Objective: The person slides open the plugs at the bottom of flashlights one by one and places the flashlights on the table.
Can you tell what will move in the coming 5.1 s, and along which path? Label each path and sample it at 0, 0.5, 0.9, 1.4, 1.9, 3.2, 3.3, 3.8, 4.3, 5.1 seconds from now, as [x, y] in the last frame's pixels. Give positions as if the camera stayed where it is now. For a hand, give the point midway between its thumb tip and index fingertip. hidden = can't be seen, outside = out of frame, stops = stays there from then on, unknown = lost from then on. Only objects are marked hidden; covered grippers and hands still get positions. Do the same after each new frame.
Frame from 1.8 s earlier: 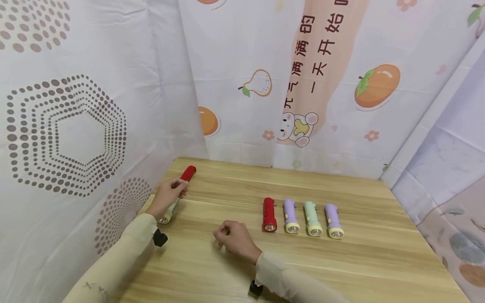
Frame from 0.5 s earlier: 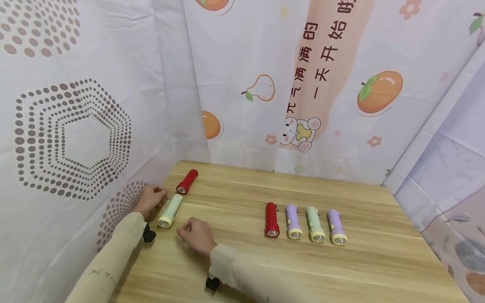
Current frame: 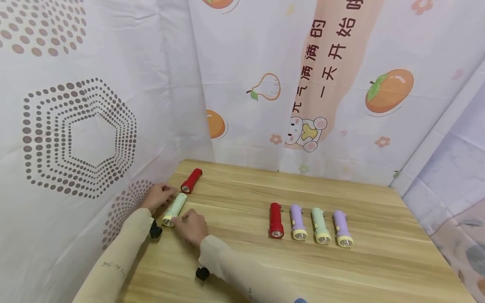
pale green flashlight: [176, 209] [176, 209] [175, 209] [176, 209] [175, 210] [205, 213] [208, 213] [222, 218] [236, 226] [242, 231]
left hand: [172, 191] [177, 193] [177, 194] [179, 195] [178, 198] [202, 199] [205, 199] [219, 202] [233, 211] [239, 216]
right hand: [172, 222] [170, 220] [168, 221] [167, 223] [166, 226] [201, 228] [204, 229] [220, 231] [235, 240] [241, 245]

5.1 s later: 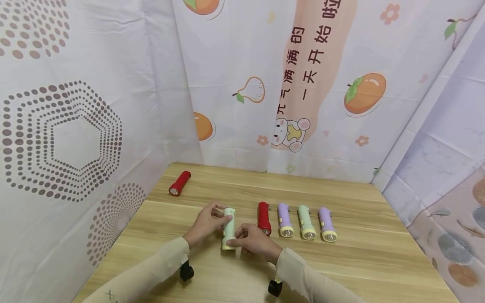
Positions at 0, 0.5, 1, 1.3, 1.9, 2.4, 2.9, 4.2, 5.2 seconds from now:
pale green flashlight: [229, 229] [233, 230] [234, 231] [234, 234] [235, 239] stops
left hand: [227, 215] [231, 216] [233, 221] [234, 226] [234, 236] [233, 238] [231, 228] [234, 230] [234, 231]

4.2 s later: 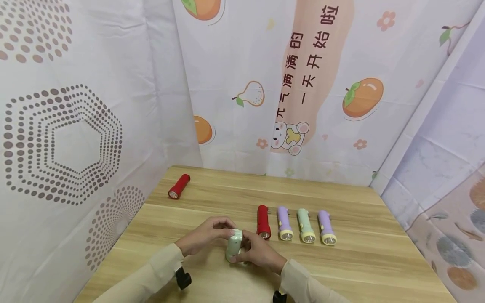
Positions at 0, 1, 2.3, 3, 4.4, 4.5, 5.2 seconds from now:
pale green flashlight: [234, 245] [234, 245] [234, 245] [235, 245] [235, 226] [236, 224] [238, 218]
left hand: [233, 234] [234, 235] [235, 235] [234, 240] [234, 210] [235, 208] [237, 204]
right hand: [230, 254] [229, 253] [228, 252] [229, 256] [234, 246] [235, 244] [236, 238]

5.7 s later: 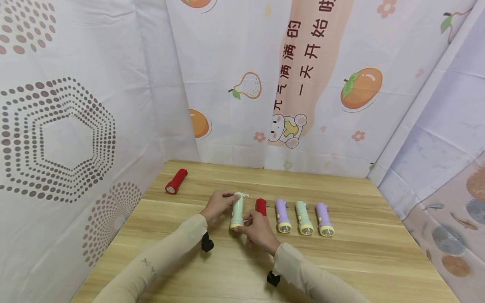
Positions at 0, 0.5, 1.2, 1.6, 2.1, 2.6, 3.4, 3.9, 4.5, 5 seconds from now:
left hand: [236, 196] [237, 197] [238, 200] [239, 202] [238, 201] [231, 205] [232, 228] [220, 217] [189, 189] [169, 175]
right hand: [236, 227] [236, 226] [236, 226] [236, 226] [238, 224] [242, 221] [244, 236] [234, 234] [206, 225] [189, 218]

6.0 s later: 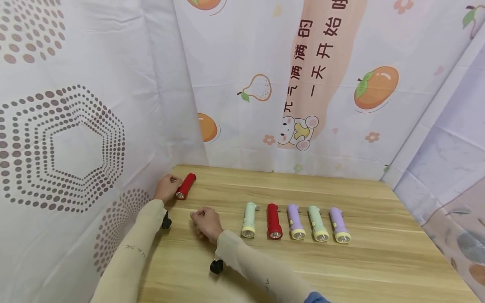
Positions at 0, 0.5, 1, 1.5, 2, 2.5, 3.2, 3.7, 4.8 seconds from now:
red flashlight: [186, 186] [186, 185] [187, 186] [188, 190] [187, 192] [185, 193] [195, 199] [205, 211] [223, 235]
left hand: [175, 181] [177, 178] [182, 181] [187, 183] [187, 184] [182, 181] [191, 185] [199, 195] [220, 222]
right hand: [188, 218] [184, 213] [186, 202] [185, 200] [183, 203] [182, 205] [191, 213] [202, 226] [219, 249]

